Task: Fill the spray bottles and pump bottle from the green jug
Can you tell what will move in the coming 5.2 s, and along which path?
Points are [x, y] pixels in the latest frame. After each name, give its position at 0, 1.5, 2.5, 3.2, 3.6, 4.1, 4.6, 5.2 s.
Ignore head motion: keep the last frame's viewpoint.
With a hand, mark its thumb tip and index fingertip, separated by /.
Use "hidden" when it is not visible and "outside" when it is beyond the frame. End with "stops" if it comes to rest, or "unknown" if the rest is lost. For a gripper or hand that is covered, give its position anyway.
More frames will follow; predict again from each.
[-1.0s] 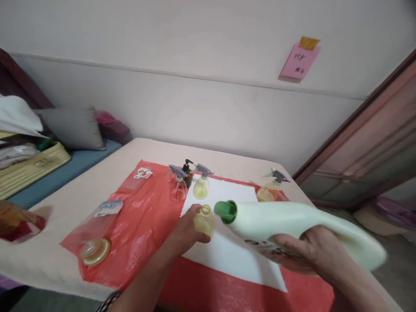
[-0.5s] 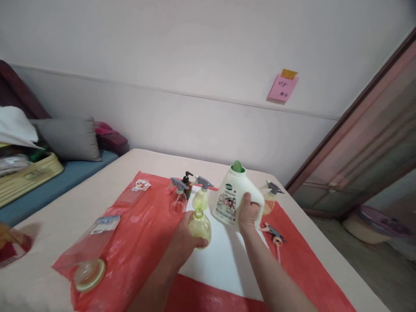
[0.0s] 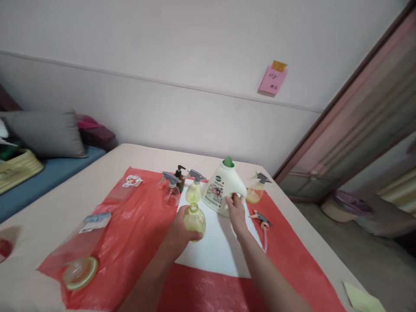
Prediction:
yellow translucent spray bottle: [194, 222] [219, 245] hidden [220, 236] [216, 234] [214, 231] [216, 229] [222, 235]
grey and peach spray head: [261, 219] [306, 204] [248, 215] [244, 213] [240, 216] [237, 215] [232, 214] [228, 204]
left hand: [201, 234]/[192, 208] [224, 262]/[214, 227] unknown
right hand: [226, 195]/[226, 196] [288, 201]/[285, 197] [231, 219]/[230, 207] [232, 219]/[230, 209] [229, 221]/[226, 209] [224, 219]/[221, 209] [222, 216]/[225, 214] [233, 211]/[230, 212]

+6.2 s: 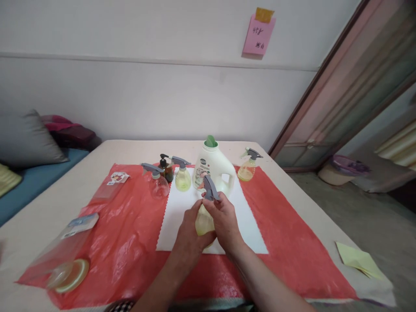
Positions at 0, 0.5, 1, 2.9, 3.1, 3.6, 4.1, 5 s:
yellow translucent spray bottle: [205, 221] [207, 231] [201, 218] [263, 177] stops
grey and peach spray head: [210, 189] [211, 189] [215, 188] [275, 163] stops
yellow translucent spray bottle: [183, 179] [183, 179] [183, 179] [183, 179] [183, 179] [183, 179] [180, 183] [188, 206]
grey and mint spray head: [181, 162] [181, 162] [181, 162] [181, 162] [181, 162] [181, 162] [179, 163] [245, 201]
left hand: [214, 231]/[202, 201] [214, 237]/[206, 208] [209, 225]/[196, 201] [205, 223]/[197, 209] [205, 223]/[199, 209] [196, 216]/[195, 206] [175, 202]/[178, 201] unknown
right hand: [203, 198]/[204, 196] [210, 201]/[203, 198] [204, 198]/[204, 198] [266, 164]/[270, 163] [267, 169]/[271, 169] [200, 222]/[199, 211] [178, 168]/[183, 164] [239, 210]/[220, 206]

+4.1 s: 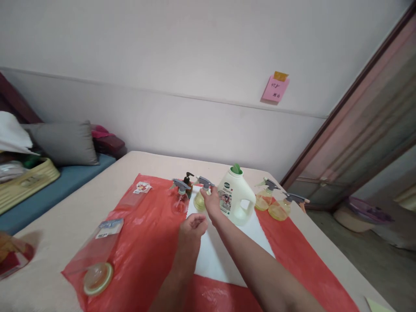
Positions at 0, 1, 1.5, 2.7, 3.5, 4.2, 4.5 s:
pale green detergent jug: [235, 197] [235, 197] [235, 197] [253, 201] [275, 213] [304, 229] [305, 230]
yellow translucent spray bottle: [200, 201] [211, 226] [220, 247] hidden [214, 235] [214, 239] [214, 241]
grey and mint spray head: [205, 182] [288, 226] [303, 207] hidden hidden hidden hidden
right hand: [202, 186]/[206, 183] [281, 235]/[257, 229] [294, 209]/[285, 214] [253, 202]/[268, 185] unknown

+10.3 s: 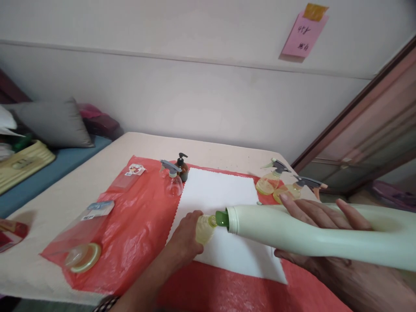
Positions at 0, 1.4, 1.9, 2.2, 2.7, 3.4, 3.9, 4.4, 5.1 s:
pale green detergent jug: [320, 235] [321, 230] [253, 196] [223, 178] [225, 183] stops
yellow translucent spray bottle: [205, 228] [203, 226] [192, 211] [191, 212] [195, 213] [204, 222] [221, 236] [220, 234] [220, 228]
grey and mint spray head: hidden hidden hidden [269, 213] [269, 213] [266, 208] [322, 197] [307, 203] [252, 214]
left hand: [197, 248]/[201, 214] [200, 246]/[202, 213] [197, 226]/[191, 202] [195, 226]/[190, 200] [200, 227]/[193, 201] [210, 234]/[203, 208] [222, 256]/[219, 221] [223, 255]/[219, 219] [217, 244]/[219, 212]
right hand: [286, 244]/[278, 203] [277, 245]/[280, 199] [251, 190]/[257, 179] [228, 175]/[230, 173] [239, 199]/[236, 193] [270, 206]/[273, 207] [308, 195]/[297, 198] [293, 205]/[287, 197] [239, 220]/[238, 212]

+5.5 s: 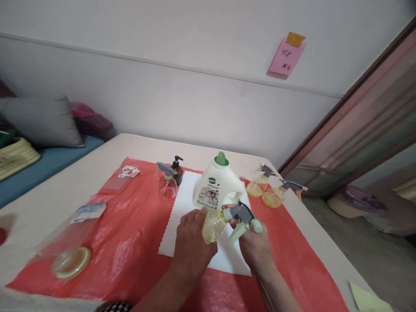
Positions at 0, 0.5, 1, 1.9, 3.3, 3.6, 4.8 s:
yellow translucent spray bottle: [214, 224] [217, 228] [214, 225] [227, 240] [243, 274] [253, 290] [217, 232]
grey and mint spray head: [242, 215] [247, 216] [234, 211] [235, 204] [250, 207] [269, 224] [228, 202]
left hand: [206, 240]/[207, 209] [211, 245]/[214, 212] [207, 236]/[208, 209] [231, 257]/[226, 210] [255, 303]/[246, 224] outside/[261, 239] [224, 248]/[215, 215]
right hand: [230, 221]/[229, 213] [232, 220]/[231, 213] [226, 213]/[228, 207] [241, 216]/[235, 209] [269, 227]/[240, 210] [282, 245]/[246, 211] [229, 215]/[236, 196]

